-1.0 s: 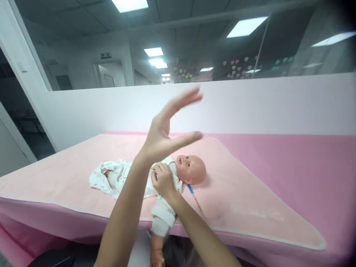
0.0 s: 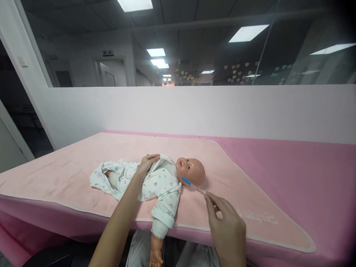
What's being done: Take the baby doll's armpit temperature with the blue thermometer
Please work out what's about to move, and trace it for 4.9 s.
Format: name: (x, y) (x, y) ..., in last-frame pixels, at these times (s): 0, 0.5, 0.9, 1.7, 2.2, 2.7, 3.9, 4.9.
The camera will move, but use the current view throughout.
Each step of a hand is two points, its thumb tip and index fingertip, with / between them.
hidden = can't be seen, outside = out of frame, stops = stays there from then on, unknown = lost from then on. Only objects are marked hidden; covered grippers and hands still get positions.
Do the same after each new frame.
right hand: (209, 198)/(205, 195) (167, 163)/(164, 164) (167, 166)/(164, 167) (165, 165)/(160, 159) (188, 157)/(186, 158) (196, 156)/(189, 162) (195, 156)/(188, 161) (196, 157)/(192, 158)

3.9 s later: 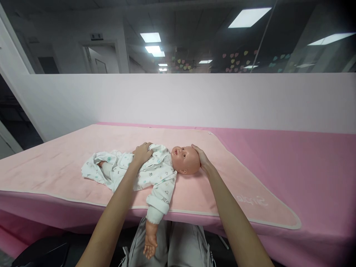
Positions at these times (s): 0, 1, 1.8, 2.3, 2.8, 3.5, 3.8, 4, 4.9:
left hand: (151, 150)/(153, 145) (151, 150)/(154, 145) (151, 150)/(154, 145) (153, 147)/(151, 140) (160, 164)/(165, 153) (154, 145)/(156, 145) (152, 145)/(155, 143) (152, 145)/(155, 143) (156, 148)/(158, 150)
right hand: (192, 144)/(185, 150) (192, 145)/(188, 147) (193, 145)/(188, 148) (193, 145)/(189, 148) (193, 145)/(190, 149) (170, 143)/(170, 146) unknown

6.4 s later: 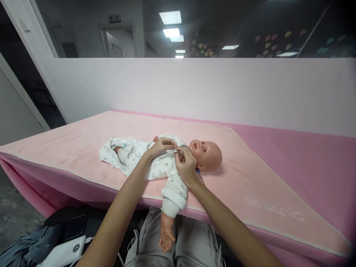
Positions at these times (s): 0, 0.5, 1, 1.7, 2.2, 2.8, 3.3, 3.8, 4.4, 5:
left hand: (176, 147)/(178, 147) (176, 154)/(180, 149) (176, 150)/(179, 150) (176, 144)/(177, 146) (162, 140)/(164, 144) (160, 160)/(165, 153) (159, 158)/(162, 153) (160, 158)/(163, 153) (161, 158)/(164, 151) (160, 158)/(163, 150)
right hand: (179, 153)/(175, 150) (179, 151)/(176, 148) (180, 151)/(177, 145) (179, 152)/(174, 146) (162, 155)/(161, 149) (166, 155)/(163, 154) (165, 156)/(162, 153) (165, 157)/(161, 151) stops

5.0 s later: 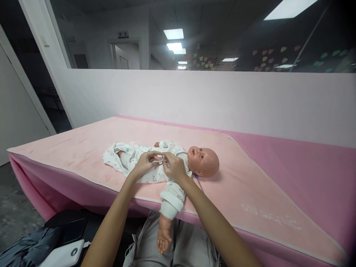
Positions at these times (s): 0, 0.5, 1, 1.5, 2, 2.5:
left hand: (160, 163)/(163, 155) (160, 161)/(164, 153) (161, 158)/(163, 155) (150, 154)/(154, 152) (146, 166)/(151, 159) (146, 163)/(152, 161)
right hand: (166, 161)/(160, 155) (164, 160)/(161, 158) (162, 163)/(159, 158) (163, 161)/(158, 157) (154, 160)/(155, 160) (155, 159)/(157, 159)

